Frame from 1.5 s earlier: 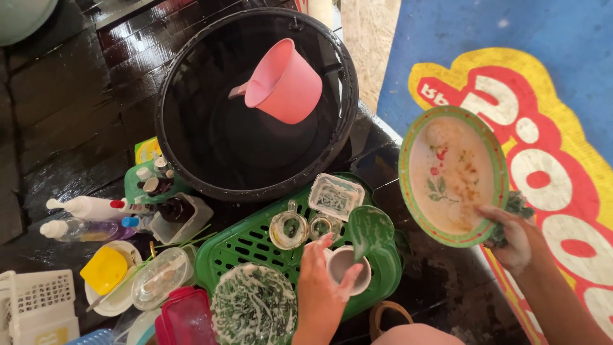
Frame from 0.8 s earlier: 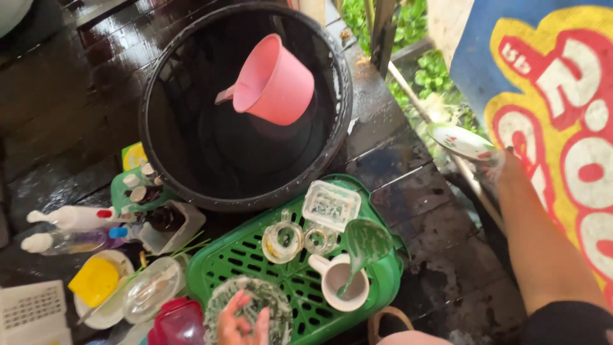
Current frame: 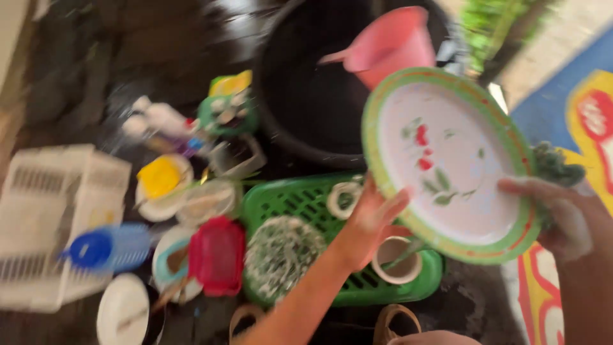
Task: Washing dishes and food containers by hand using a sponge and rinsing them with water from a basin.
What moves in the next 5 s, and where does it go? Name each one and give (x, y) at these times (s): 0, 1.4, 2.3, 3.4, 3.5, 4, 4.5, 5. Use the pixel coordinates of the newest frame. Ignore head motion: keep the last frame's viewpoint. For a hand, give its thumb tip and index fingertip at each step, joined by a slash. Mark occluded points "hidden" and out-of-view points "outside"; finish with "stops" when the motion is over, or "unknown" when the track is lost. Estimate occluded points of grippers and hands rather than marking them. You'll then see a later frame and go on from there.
green-rimmed floral plate: (450, 165) (194, 206) (262, 219) (271, 221) (278, 230) (272, 217) (212, 206) (219, 204)
dark green scouring sponge: (554, 165) (241, 142) (187, 170) (237, 181) (230, 169) (202, 207) (222, 161) (226, 180)
left hand: (407, 193)/(400, 157) (181, 230)/(180, 210) (244, 244)/(244, 219) (256, 248)/(247, 214) (262, 250)/(260, 219) (243, 242)/(251, 227) (195, 246)/(197, 214) (168, 236)/(192, 220)
right hand: (530, 218)/(516, 184) (226, 134)/(241, 131) (192, 201)/(175, 170) (260, 212)/(248, 199) (229, 172)/(210, 160) (194, 216)/(204, 219) (207, 172)/(220, 135) (218, 212)/(232, 199)

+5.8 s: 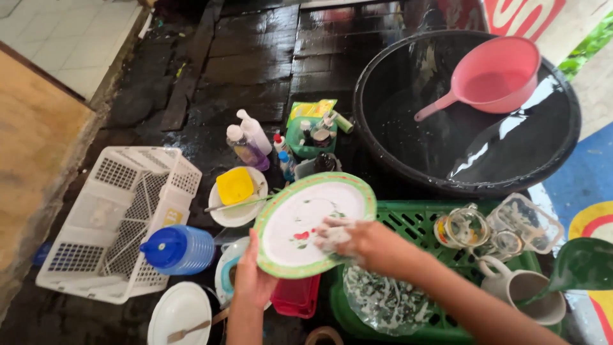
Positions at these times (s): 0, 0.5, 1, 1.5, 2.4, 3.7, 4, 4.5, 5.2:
green-rimmed floral plate: (314, 224) (361, 240) (369, 256) (349, 249) (396, 278) stops
dark green scouring sponge: (333, 240) (360, 206) (345, 231) (366, 183) (395, 212) (420, 190) (427, 189) (354, 189) (308, 176)
pink water dipper: (495, 75) (495, 75) (495, 75) (495, 75) (495, 75) (495, 75) (495, 75) (495, 75) (471, 63)
left hand: (253, 231)/(276, 220) (340, 256)/(338, 240) (358, 265)/(355, 271) (343, 268)/(334, 251) (419, 340)/(381, 291) (231, 290)/(220, 291) (240, 265)/(223, 261) (269, 253)/(253, 241) (264, 264)/(251, 251)
right hand: (346, 248)/(317, 248) (349, 215)/(348, 184) (335, 236)/(329, 227) (368, 183)/(363, 170) (387, 237)/(368, 224) (388, 196)/(399, 210) (404, 182)/(401, 185) (347, 189)/(349, 178) (450, 94)/(465, 100)

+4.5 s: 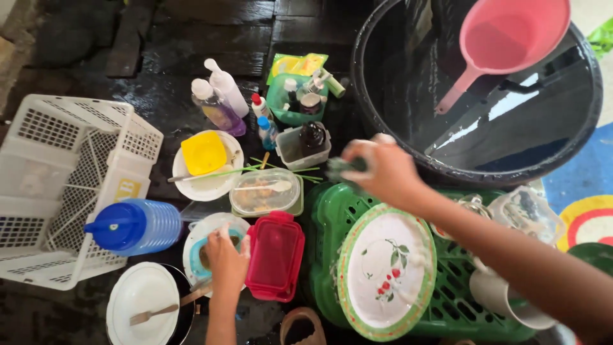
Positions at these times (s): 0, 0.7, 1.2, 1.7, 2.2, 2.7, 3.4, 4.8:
dark green scouring sponge: (345, 168) (293, 149) stops
pink water dipper: (513, 34) (508, 25) (506, 50) outside outside outside outside outside
clear rectangular plastic container: (527, 215) (527, 215) (527, 215) (527, 215) (527, 215) (527, 215) (528, 208) (407, 181)
left hand: (246, 238)/(228, 223) (241, 249)/(226, 234) (274, 248)/(262, 225) (486, 226)/(483, 220) (486, 196)/(491, 207) (515, 222)/(497, 219) (520, 241)/(511, 240) (369, 192)/(380, 189)
right hand: (343, 175)/(346, 161) (465, 63)/(481, 72) (523, 103)/(515, 98) (571, 152)/(586, 174) (539, 159)/(563, 200) (571, 152)/(589, 191) (609, 147)/outside (497, 165)/(520, 182)

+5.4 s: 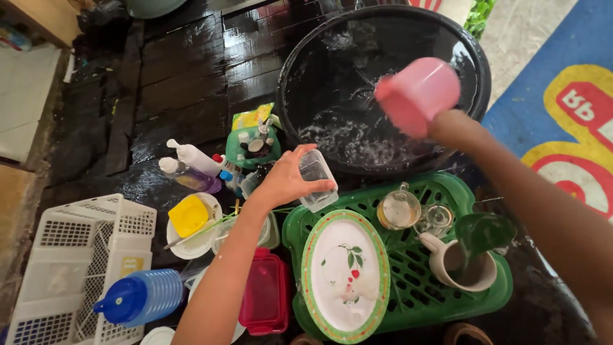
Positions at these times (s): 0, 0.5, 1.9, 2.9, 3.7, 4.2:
pink water dipper: (419, 95) (410, 60) (399, 64) (382, 77) (421, 91) (396, 48)
clear rectangular plastic container: (315, 180) (421, 189) (417, 203) (404, 194) (394, 201) (404, 199)
left hand: (337, 189)/(316, 148) (429, 171)/(403, 151) (393, 224)/(419, 165) (394, 229)/(390, 178) (391, 183)/(376, 180) (417, 190)/(402, 179)
right hand: (436, 133)/(437, 139) (416, 128)/(447, 147) (393, 144)/(430, 169) (410, 164)/(442, 167) (434, 125)/(447, 136) (385, 123)/(418, 136)

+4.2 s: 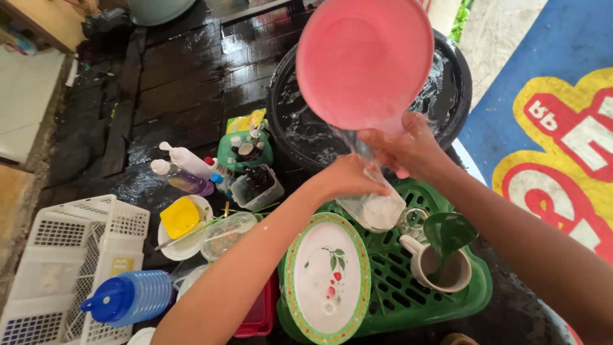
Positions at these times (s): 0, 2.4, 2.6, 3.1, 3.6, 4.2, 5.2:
pink water dipper: (364, 59) hidden (381, 90) (413, 102) (389, 109) (357, 126) (388, 95)
glass mug with orange print: (381, 218) (381, 218) (381, 218) (381, 218) (375, 224) (365, 221) (385, 220)
left hand: (393, 196)/(381, 185) (80, 318)/(76, 320) (63, 256)/(48, 243) (390, 257)/(389, 207) (375, 209)/(370, 192) (354, 197)/(368, 206) (403, 241)/(381, 197)

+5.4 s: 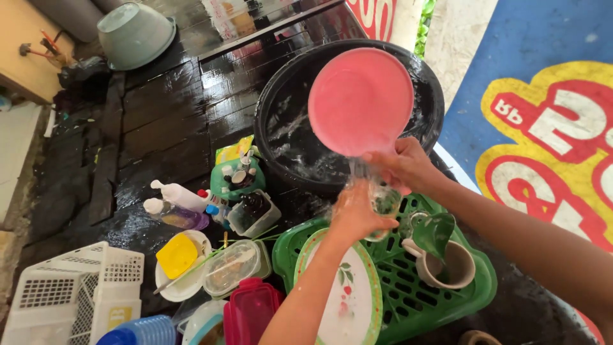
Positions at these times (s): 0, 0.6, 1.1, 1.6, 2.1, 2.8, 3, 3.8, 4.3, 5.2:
pink water dipper: (361, 102) (366, 101) (365, 99) (358, 99) (317, 110) hidden hidden (347, 151) (393, 123) (390, 117)
glass mug with orange print: (381, 206) (388, 196) (385, 213) (378, 205) (344, 198) outside outside (100, 341) hidden hidden
dark green plastic ladle: (433, 233) (433, 233) (433, 233) (433, 233) (433, 233) (433, 233) (433, 233) (433, 233) (433, 233) (394, 202)
left hand: (399, 224)/(372, 198) (401, 215)/(383, 179) (374, 185)/(390, 190) (382, 191)/(380, 192) (366, 197)/(346, 184) (47, 342)/outside outside (78, 336)/(60, 337) (312, 287)/(313, 251) (391, 185)/(387, 203)
right hand: (365, 156)/(384, 172) (367, 157)/(392, 178) (366, 160)/(391, 180) (363, 164)/(390, 180) (350, 172)/(393, 171) unknown

